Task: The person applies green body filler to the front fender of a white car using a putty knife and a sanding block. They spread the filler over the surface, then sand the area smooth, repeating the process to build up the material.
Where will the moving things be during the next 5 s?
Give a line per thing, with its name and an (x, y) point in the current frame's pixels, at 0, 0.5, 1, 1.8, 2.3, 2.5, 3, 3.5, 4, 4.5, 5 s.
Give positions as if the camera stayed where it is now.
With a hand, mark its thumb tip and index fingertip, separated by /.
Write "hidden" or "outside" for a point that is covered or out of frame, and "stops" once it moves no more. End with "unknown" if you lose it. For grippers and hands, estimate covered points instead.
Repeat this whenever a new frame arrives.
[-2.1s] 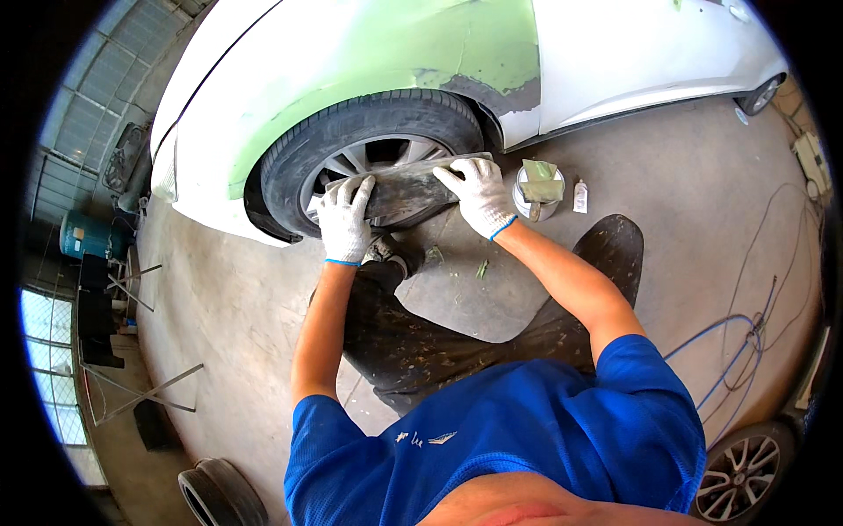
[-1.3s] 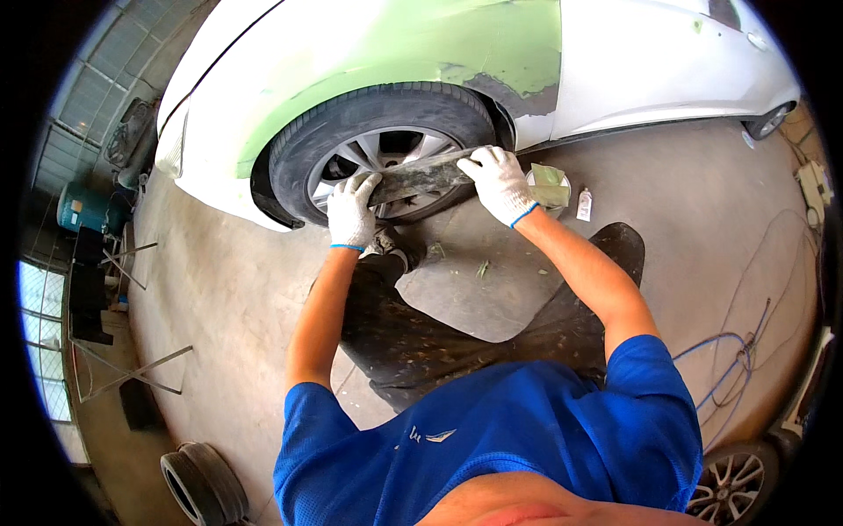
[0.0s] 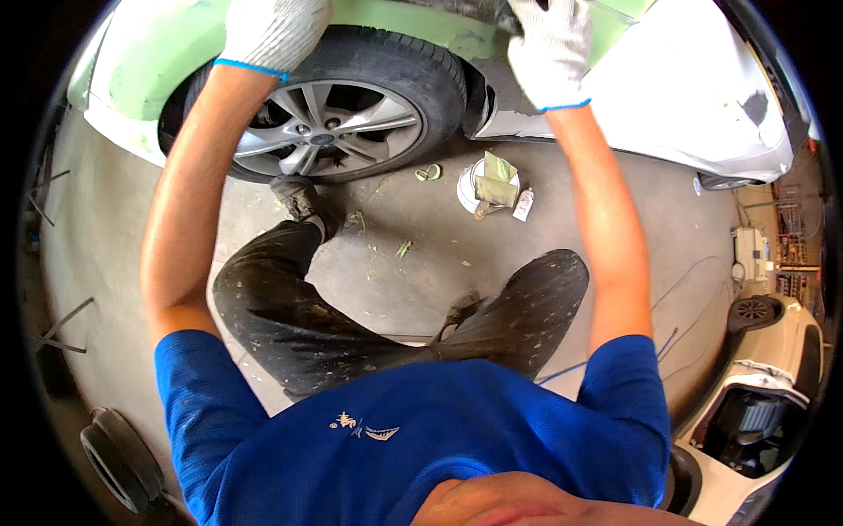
long dark filler spreading blade: (441, 5) (362, 61) (397, 97) outside outside (401, 21) (364, 65) outside outside (389, 49) (363, 81)
left hand: outside (281, 71)/(326, 32) (300, 128)/(327, 78) outside outside (298, 7)/outside (295, 88)/(332, 42) outside outside (294, 48)/outside (301, 103)/(328, 51)
right hand: (516, 26)/outside (433, 95)/(414, 60) (484, 112)/(461, 80) outside (532, 3)/outside (489, 49)/outside (434, 97)/(412, 63) (562, 3)/outside (559, 3)/outside (463, 74)/(448, 30) (456, 107)/(423, 69)

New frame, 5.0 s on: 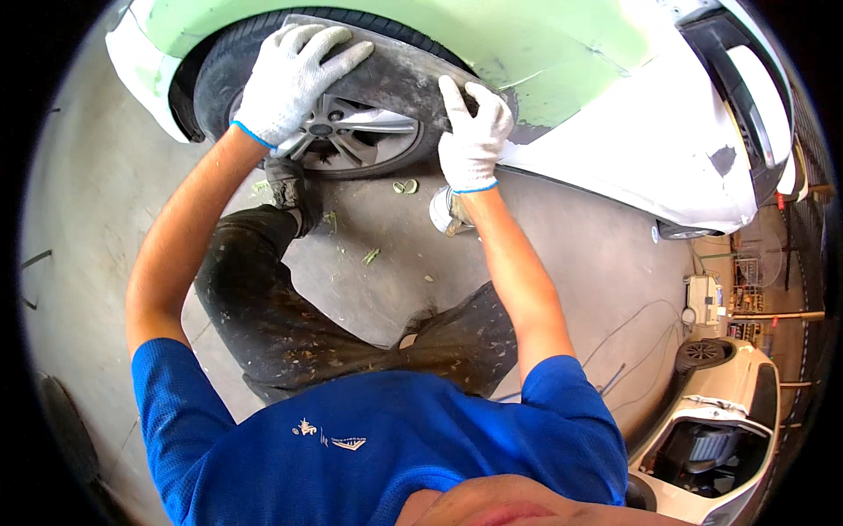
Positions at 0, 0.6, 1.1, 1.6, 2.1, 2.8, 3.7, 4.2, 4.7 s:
long dark filler spreading blade: (389, 76) outside (456, 11) (398, 50) (405, 51) hidden (376, 67) (422, 184) (251, 197)
left hand: (326, 81)/(370, 40) outside outside (314, 25)/(385, 14) (306, 35)/(379, 11) unknown
right hand: (460, 120)/(443, 79) (581, 30)/outside (543, 43)/(533, 3) (448, 79)/(443, 57) (465, 86)/(456, 57) (576, 39)/outside (432, 108)/(418, 76) (470, 179)/(468, 175) (507, 227)/(506, 210)

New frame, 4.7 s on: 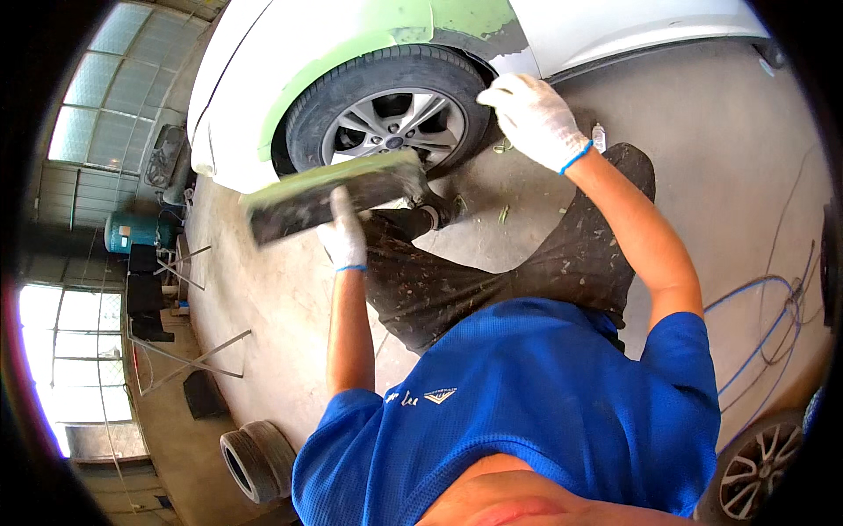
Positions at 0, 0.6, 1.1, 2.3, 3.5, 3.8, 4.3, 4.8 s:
long dark filler spreading blade: (333, 196) (330, 232) (337, 223) (332, 236) (331, 240) stops
small square filler spreader: (540, 126) (540, 126) (540, 126) (365, 106) outside outside outside outside
left hand: (343, 187)/(350, 192) (309, 237)/(324, 238) (311, 236)/(325, 238) (314, 243)/(340, 248) stops
right hand: (502, 111)/(487, 100) (598, 137)/(605, 137) (574, 154)/(576, 154) (380, 95)/(379, 92) outside outside outside outside

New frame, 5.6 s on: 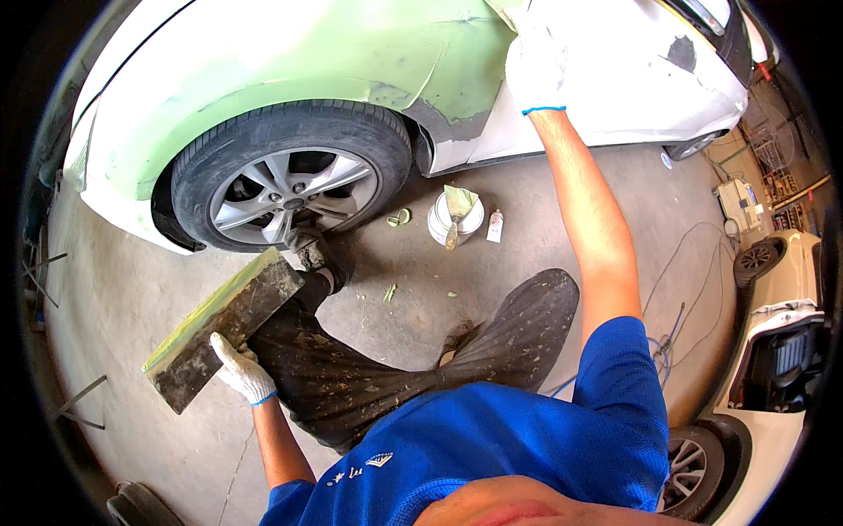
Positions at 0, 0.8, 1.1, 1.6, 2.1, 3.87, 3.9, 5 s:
small square filler spreader: (507, 12) (494, 38) (488, 48) (443, 66) (394, 144) (462, 20) (432, 24) (443, 25)
right hand: (519, 39)/(511, 12) (539, 25)/outside (505, 65)/(499, 34) (451, 91)/(448, 59) (406, 160)/(394, 132) (485, 1)/outside (466, 1)/outside (464, 6)/outside

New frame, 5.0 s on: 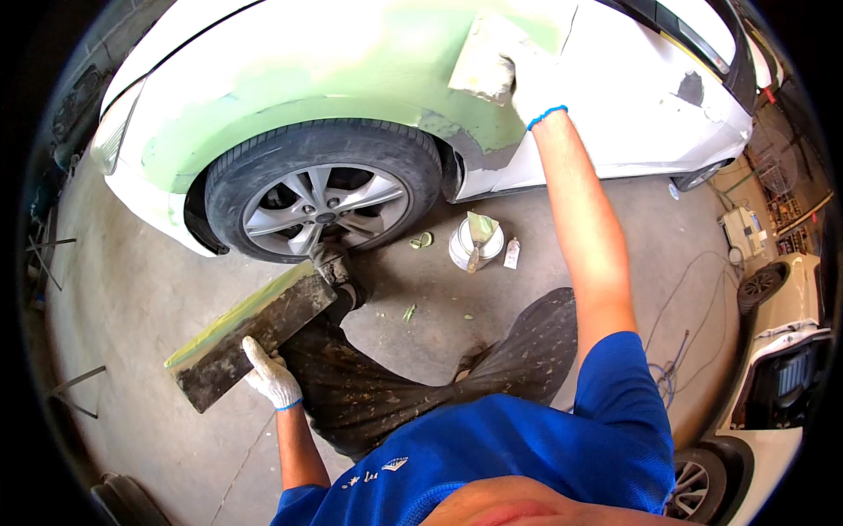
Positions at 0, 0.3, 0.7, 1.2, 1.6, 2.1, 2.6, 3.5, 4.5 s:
long dark filler spreading blade: (252, 333) (251, 334) (252, 332) (251, 335) (245, 335) (313, 264) (348, 257) (415, 280) (298, 345)
small square filler spreader: (485, 60) (513, 58) (369, 68) (372, 63) (337, 169) (448, 228) (459, 238) (462, 236) (511, 150)
left hand: (244, 337)/(260, 338) (246, 337)/(262, 339) (245, 334)/(265, 342) (245, 337)/(268, 347) (245, 333)/(264, 337) (314, 272)/(308, 264) (368, 268)/(333, 243) (444, 310)/(436, 293) (274, 338)/(270, 336)
right hand: (505, 44)/(503, 35) (526, 43)/(522, 37) (383, 33)/(380, 31) (366, 32)/(359, 36) (348, 150)/(343, 133) (463, 216)/(459, 206) (475, 226)/(469, 217) (481, 229)/(475, 208) (506, 161)/(515, 147)

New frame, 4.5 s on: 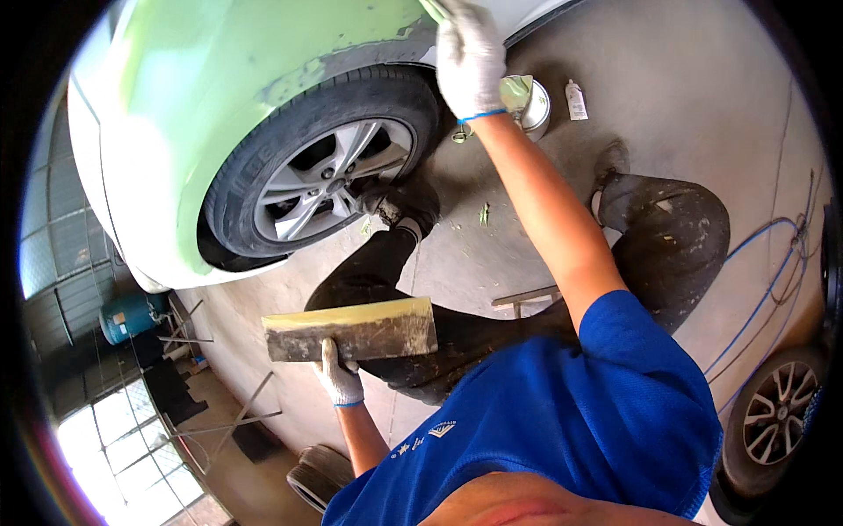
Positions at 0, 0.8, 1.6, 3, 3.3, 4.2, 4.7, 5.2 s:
long dark filler spreading blade: (350, 330) (347, 338) (347, 338) (347, 335) (346, 340) (341, 341) (349, 341) (341, 296)
small square filler spreader: (437, 11) (394, 21) (397, 46) (439, 19) (449, 33) (415, 64) (393, 89) (440, 105)
left hand: (324, 338)/(325, 334) (319, 338)/(320, 326) (318, 339)/(320, 331) (316, 333)/(317, 323) (317, 332)/(320, 325) (310, 333)/(320, 328) (315, 334)/(321, 328) (329, 308)/(336, 302)
right hand: (442, 27)/(438, 3) (398, 46)/(388, 19) (402, 63)/(395, 33) (438, 52)/(439, 19) (443, 57)/(450, 25) (417, 85)/(421, 51) (409, 107)/(405, 75) (466, 121)/(464, 95)

